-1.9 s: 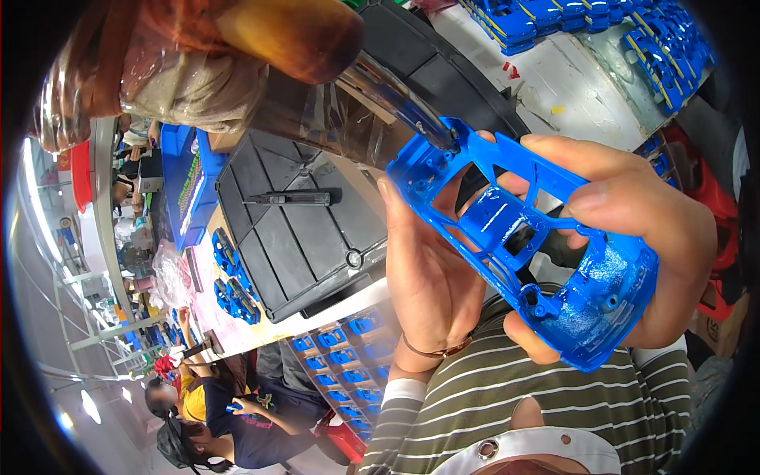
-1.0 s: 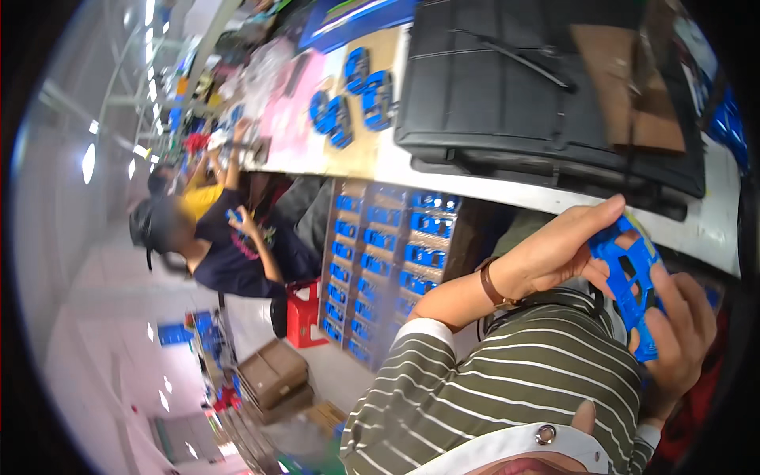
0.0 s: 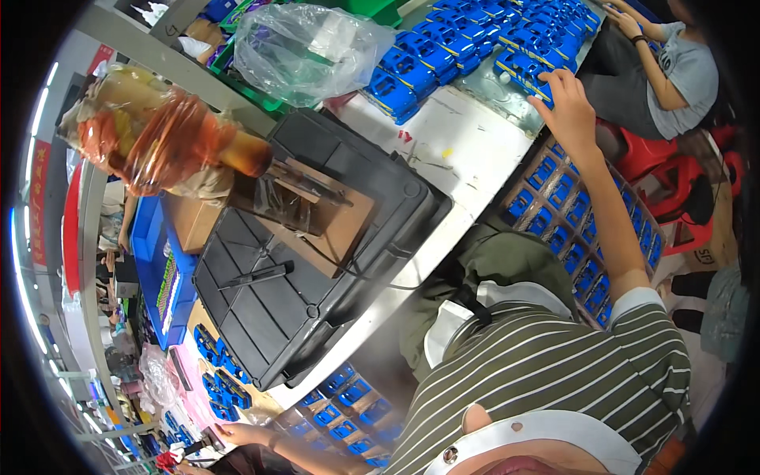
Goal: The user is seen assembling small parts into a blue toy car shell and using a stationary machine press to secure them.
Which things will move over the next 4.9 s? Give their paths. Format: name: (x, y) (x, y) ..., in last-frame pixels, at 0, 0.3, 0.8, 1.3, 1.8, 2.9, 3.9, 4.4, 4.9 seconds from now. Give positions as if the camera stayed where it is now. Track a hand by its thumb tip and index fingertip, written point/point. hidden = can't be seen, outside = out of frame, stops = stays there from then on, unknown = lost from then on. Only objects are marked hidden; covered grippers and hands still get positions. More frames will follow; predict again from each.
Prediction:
blue toy car shell: (526, 75) (526, 81) (430, 268) (426, 276) (445, 264) (451, 266) (461, 276) (457, 271) (426, 270)
left hand: (218, 423)/(213, 421) (284, 407)/(273, 390) (450, 299)/(427, 253) (468, 287)/(437, 252) (483, 266)/(452, 238) (484, 258)/(443, 237) (492, 261)/(454, 247) (491, 258)/(450, 245) (425, 252)/(417, 245)
right hand: (537, 99)/(545, 86) (539, 104)/(542, 93) (470, 224)/(459, 213) (414, 135)/(411, 132) (444, 176)/(443, 181) (461, 239)/(459, 240) (471, 249)/(473, 245) (463, 247)/(467, 239) (470, 316)/(448, 264)

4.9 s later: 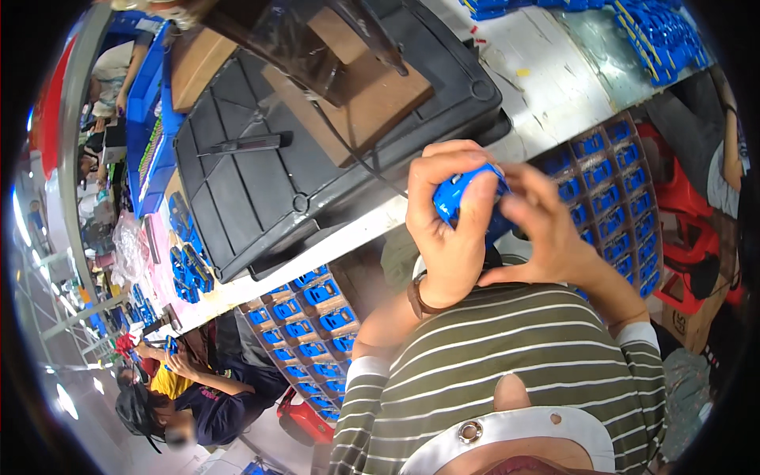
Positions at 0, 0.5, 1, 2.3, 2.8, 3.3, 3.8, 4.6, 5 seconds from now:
blue toy car shell: (473, 199) (490, 154) (488, 149) (487, 151) (488, 166) (489, 169) (485, 164) (508, 157) (485, 150)
left hand: (479, 175)/(471, 162) (361, 118)/(424, 90) (333, 125)/(401, 85) unknown
right hand: (488, 268)/(497, 201) (510, 229)/(551, 112) (507, 252)/(527, 26) (529, 289)/(530, 78) (528, 278)/(524, 79) (523, 271)/(516, 91) (520, 268)/(519, 106) (505, 233)/(571, 106) (478, 228)/(541, 65)

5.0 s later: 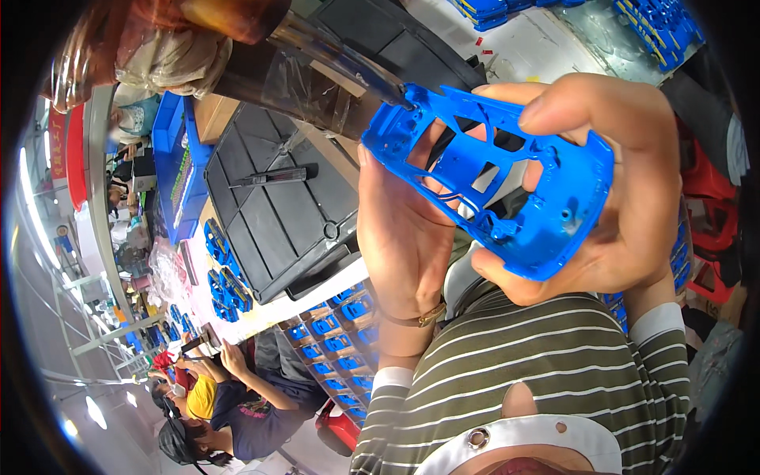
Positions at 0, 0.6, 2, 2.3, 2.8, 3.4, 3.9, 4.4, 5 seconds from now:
blue toy car shell: (492, 178) (502, 183) (499, 177) (505, 210) (254, 348) hidden hidden hidden (224, 321)
blue toy car shell: hidden hidden hidden hidden hidden (684, 50) (684, 50) (658, 24) (650, 49)
left hand: (355, 156)/(409, 115) (337, 141)/(403, 99) (366, 157)/(419, 121) (377, 180)/(463, 159) (283, 323)/(272, 298) (509, 112)/(493, 89) (489, 116)/(472, 99) (337, 358)/(323, 312) (577, 251)/(542, 140)
right hand: (489, 252)/(521, 109) (516, 267)/(512, 105) (501, 240)/(534, 119) (526, 271)/(545, 211) (511, 325)/(478, 299) (591, 213)/(594, 174) (627, 154)/(631, 133) (651, 44)/(663, 35) (663, 103)/(665, 82)

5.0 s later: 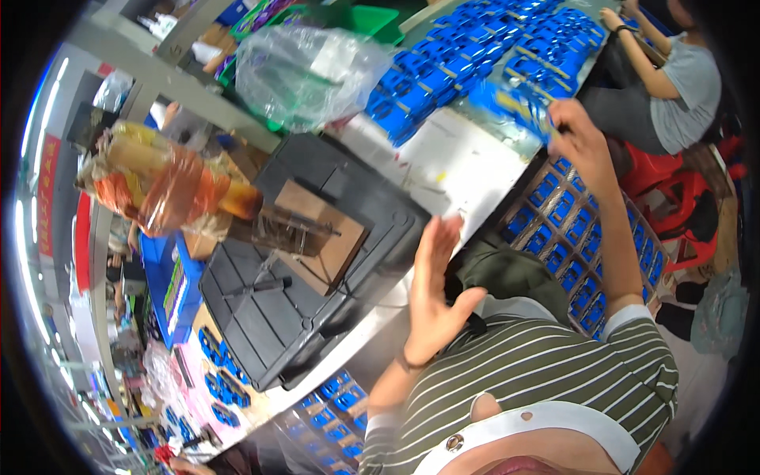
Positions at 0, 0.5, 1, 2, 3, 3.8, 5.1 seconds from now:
blue toy car shell: (519, 109) (425, 293) (409, 295) (410, 294) (389, 308) (390, 298) (378, 293)
small red plastic light piece: hidden hidden (409, 152) (437, 268) (427, 266) (429, 263) hidden
left hand: (487, 294)/(442, 224) (466, 308)/(430, 273) (468, 300)/(430, 271) (456, 279)/(420, 256) (453, 295)/(415, 277) (450, 282)/(413, 264) (349, 275)/(366, 255)
right hand: (553, 143)/(550, 124) (428, 160)/(424, 156) (415, 156)/(412, 154) (438, 257)/(441, 263) (428, 262)/(427, 255) (432, 265)/(432, 253) (440, 314)/(423, 291)

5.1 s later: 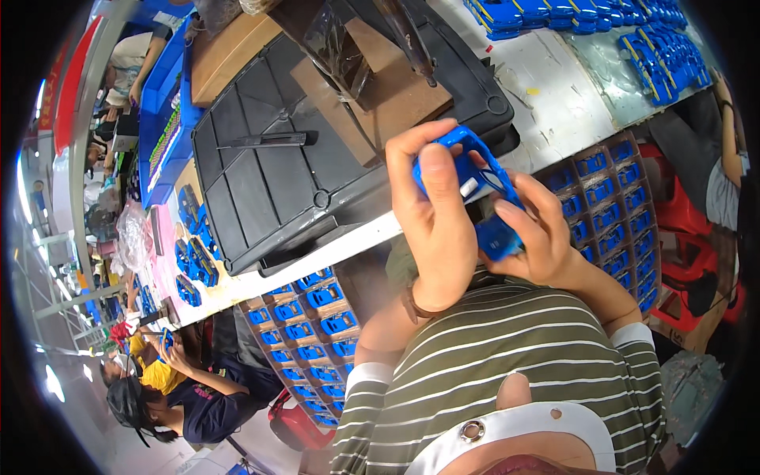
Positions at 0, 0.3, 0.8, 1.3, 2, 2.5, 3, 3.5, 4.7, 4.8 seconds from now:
blue toy car shell: (473, 190) (502, 166) (503, 157) (499, 147) (505, 152) (504, 154) (503, 160) stops
left hand: (423, 149)/(443, 134) (404, 131)/(446, 105) (361, 129)/(430, 93) (355, 130)/(417, 87) (360, 133)/(415, 95) (346, 144)/(402, 97) (364, 126)/(420, 96) (373, 124)/(425, 99) (371, 123)/(420, 99) (370, 124)/(419, 101)
right hand: (486, 243)/(496, 209) (510, 244)/(548, 148) (514, 255)/(539, 80) (524, 277)/(543, 54) (522, 292)/(579, 75) (561, 259)/(519, 78) (582, 188)/(512, 69) (546, 252)/(515, 68) (561, 104)/(460, 130) (540, 152)/(460, 133)

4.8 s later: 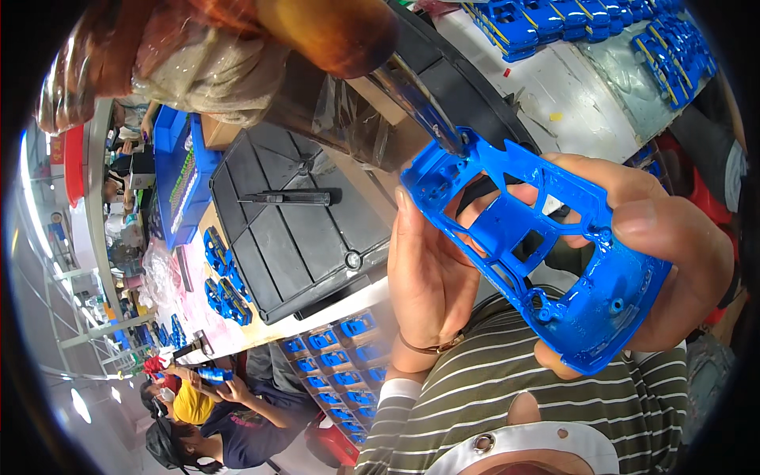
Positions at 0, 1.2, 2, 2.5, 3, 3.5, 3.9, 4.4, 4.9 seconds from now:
blue toy car shell: (534, 247) (428, 433) (222, 308) hidden hidden hidden hidden (260, 370) (260, 370)
blue toy car shell: (661, 70) (661, 70) (661, 70) (664, 69) (537, 290) (521, 280) (533, 258) (545, 262) (550, 270)
small red plastic light piece: (507, 72) (507, 72) (507, 72) (507, 72) (507, 72) (525, 106) (543, 145) (567, 221) (568, 253)
left hand: (396, 194)/(444, 158) (414, 298)/(462, 284) (226, 315)/(211, 316) (256, 376)/(246, 357) (539, 311)/(514, 247) (558, 292)/(537, 248) (564, 258)/(542, 226) (572, 258)/(550, 217) (592, 286)/(554, 229)
right hand: (569, 342)/(493, 221) (522, 385)/(513, 388) (659, 126)/(669, 106) (668, 96)/(679, 89) (562, 197)/(550, 183) (516, 77)/(514, 71) (565, 114)/(548, 111) (580, 211)/(568, 209) (574, 250)/(572, 245)

